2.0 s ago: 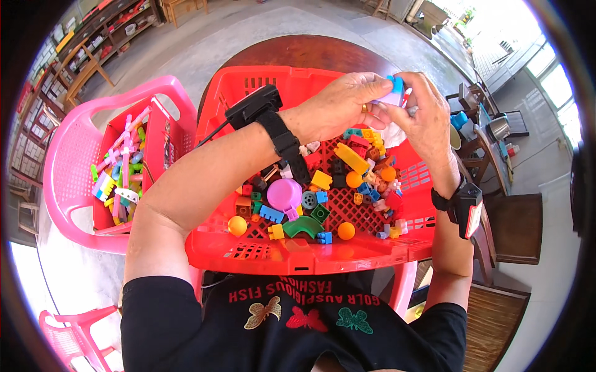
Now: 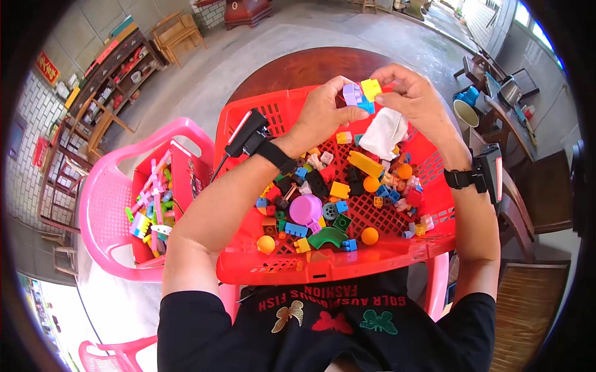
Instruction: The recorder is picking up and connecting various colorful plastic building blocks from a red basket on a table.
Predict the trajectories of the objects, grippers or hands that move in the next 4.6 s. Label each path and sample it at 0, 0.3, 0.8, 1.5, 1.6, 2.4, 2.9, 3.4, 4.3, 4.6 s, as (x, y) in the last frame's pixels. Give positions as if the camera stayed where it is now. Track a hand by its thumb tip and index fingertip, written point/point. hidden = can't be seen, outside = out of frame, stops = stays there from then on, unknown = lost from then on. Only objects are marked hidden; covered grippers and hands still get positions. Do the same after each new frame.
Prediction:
purple, blue and yellow block stack: (360, 96) (361, 98) (359, 105) (318, 71) (321, 71) (330, 75) (354, 92) (351, 85) (343, 79) (346, 92)
yellow and white block: (345, 138) (345, 138) (345, 138) (345, 138) (345, 138) (357, 101) (379, 73) (376, 76) (367, 80) (365, 96)
white wiping cloth: (384, 133) (378, 133) (375, 148) (380, 147) (376, 145) (366, 131) (381, 124) (386, 125) (376, 136) (373, 140)
left hand: (366, 112)/(360, 96) (366, 113)/(355, 93) (371, 126)/(357, 96) (333, 78)/(325, 71) (330, 71)/(321, 65) (335, 77)/(331, 69) (362, 103)/(359, 89) (361, 96)/(356, 79) (358, 92)/(352, 76) (365, 112)/(360, 95)
right hand: (380, 96)/(376, 81) (376, 102)/(372, 88) (370, 110)/(368, 98) (372, 125)/(369, 116) (364, 129)/(358, 119) (358, 108)/(362, 100) (384, 77)/(380, 64) (383, 82)/(381, 70) (370, 85)/(372, 75) (369, 98)/(369, 96)

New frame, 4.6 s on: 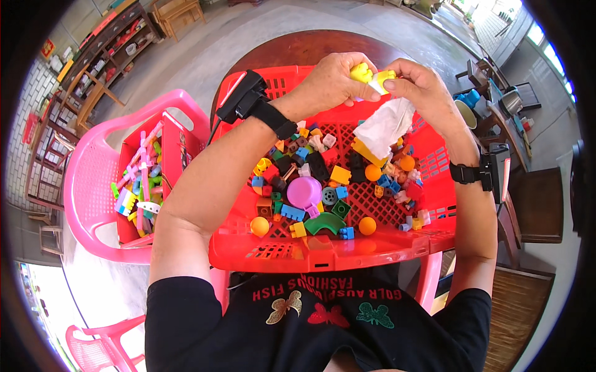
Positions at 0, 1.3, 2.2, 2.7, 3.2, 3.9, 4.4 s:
purple, blue and yellow block stack: (361, 74) (365, 76) (358, 70) (373, 74) (367, 75) (368, 82) (372, 84)
yellow and white block: (382, 81) (368, 76) (364, 72) (381, 73) (375, 75) hidden hidden
small yellow block: (391, 129) (391, 129) (405, 100) (389, 62) (400, 58) (385, 76) (383, 77)
white wiping cloth: (385, 126) (370, 132) (406, 134) (396, 121) (397, 109) (386, 121) (384, 129)
left hand: (379, 97)/(375, 80) (375, 95)/(367, 65) (357, 81)/(356, 68) (373, 80)/(378, 64) (374, 84)/(374, 71) (379, 94)/(372, 82) (381, 97)/(373, 83)
right hand: (386, 84)/(384, 82) (372, 85)/(373, 79) (407, 105)/(406, 95) (404, 72)/(392, 62) (406, 66)/(396, 58) (386, 87)/(383, 75) (384, 89)/(381, 79)

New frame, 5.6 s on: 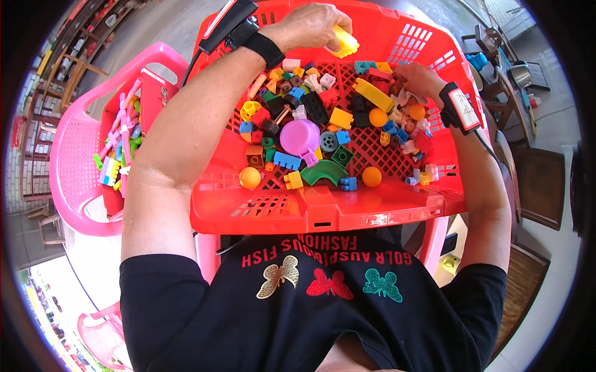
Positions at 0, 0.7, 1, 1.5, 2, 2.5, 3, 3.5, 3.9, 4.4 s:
purple, blue and yellow block stack: (343, 43) (343, 43) (355, 23) (372, 24) (373, 18) (375, 20) (372, 19) (370, 6) outside outside
small yellow block: (348, 43) (351, 39) (364, 15) (380, 16) (379, 9) (382, 11) (380, 4) outside outside hidden
long yellow block: (373, 95) (375, 88) (414, 14) outside outside outside outside outside (395, 1) (371, 2)
white wiping cloth: (402, 97) (410, 75) (415, 60) (408, 50) (407, 47) (406, 50) (407, 55) (410, 47) (395, 62) (391, 69)
left hand: (339, 43)/(341, 27) (343, 46)/(340, 31) (354, 23)/(353, 13) (374, 24)/(380, 9) (385, 18)/(383, 5) (389, 23)/(384, 8) (389, 21)/(381, 11) (379, 8)/outside outside (390, 20)/outside
right hand: (407, 86)/(399, 78) (375, 95)/(382, 82) (417, 19)/(415, 19) (421, 2)/outside outside outside (422, 1)/outside outside (399, 10)/(394, 3) (393, 1)/outside

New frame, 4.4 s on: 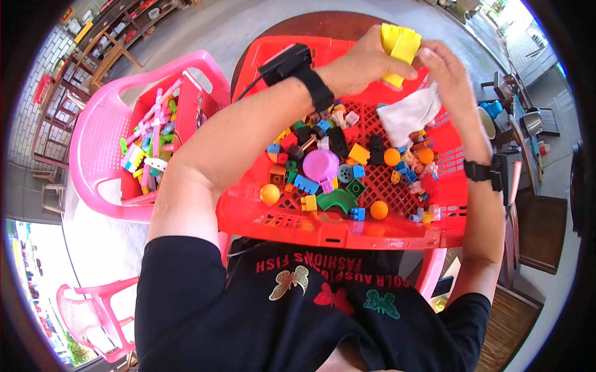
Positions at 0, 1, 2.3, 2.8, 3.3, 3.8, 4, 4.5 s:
purple, blue and yellow block stack: (390, 39) (151, 76) hidden hidden hidden hidden hidden hidden
long yellow block: (401, 57) (147, 85) hidden (154, 126) stops
white wiping cloth: (410, 113) (455, 93) (444, 91) (445, 91) (444, 92) (445, 91) (453, 92) (450, 83)
orange ball: (379, 210) (379, 210) (379, 210) (379, 210) (364, 165) (347, 125) (349, 98) (327, 80)
left hand: (415, 69)/(408, 40) (152, 96)/(142, 70) (259, 49)/(263, 34) (396, 202)/(417, 195) (364, 210)/(370, 202) (335, 133)/(344, 113) (342, 106)/(341, 87) (322, 80)/(326, 69)
right hand: (420, 51)/(417, 48) (463, 93)/(465, 80) (455, 96)/(459, 88) (454, 95)/(459, 86) (454, 94)/(458, 87) (453, 94)/(459, 86) (467, 93)/(467, 76) (443, 72)/(449, 71)

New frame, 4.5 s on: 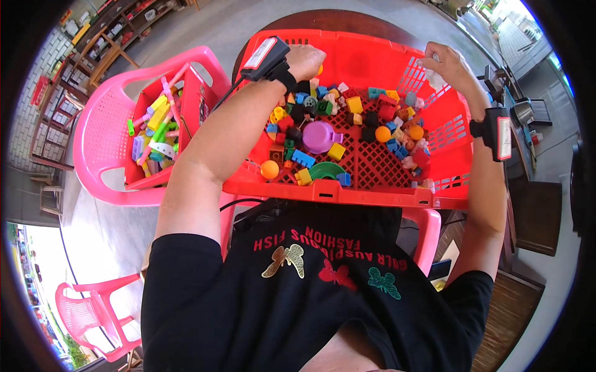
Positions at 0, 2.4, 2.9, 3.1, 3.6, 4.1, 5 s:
white wiping cloth: (431, 67) hidden (395, 148) (396, 144) (398, 144) (397, 146) (395, 114)
orange ball: (319, 69) (311, 105) stops
orange ball: (383, 134) (370, 137) (373, 134) (374, 128) (378, 129) (374, 131) (374, 181)
right hand: (424, 57)/(430, 57) (373, 148)/(372, 139) (376, 147)/(371, 132) (377, 145)/(373, 130) (381, 143)/(374, 127) (380, 146)/(372, 129) (377, 96)/(377, 91)

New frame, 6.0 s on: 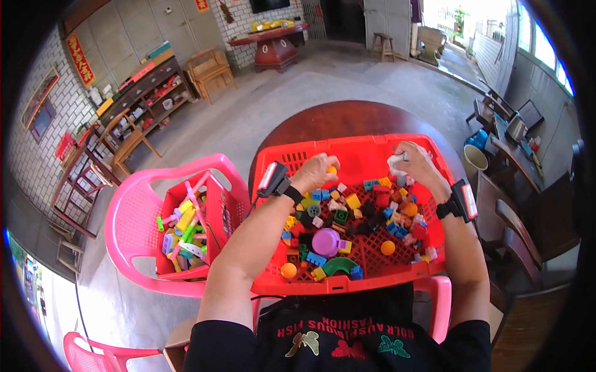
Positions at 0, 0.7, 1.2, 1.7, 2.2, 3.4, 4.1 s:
white wiping cloth: (398, 165) (405, 193) (395, 198) (396, 184) (390, 189) (392, 186) (377, 174)
orange ball: (332, 170) (337, 186) (335, 193) (321, 210) hidden hidden hidden
left hand: (334, 178)/(333, 167) (336, 194)/(339, 188) (330, 201)/(335, 194) (334, 200)/(341, 192) (336, 206)/(340, 200) (362, 215)/(369, 209) (353, 156)/(359, 137)
right hand: (396, 167)/(399, 158) (404, 193)/(403, 189) (392, 201)/(390, 195) (395, 184)/(392, 177) (392, 192)/(388, 188) (393, 190)/(387, 180) (372, 176)/(368, 163)

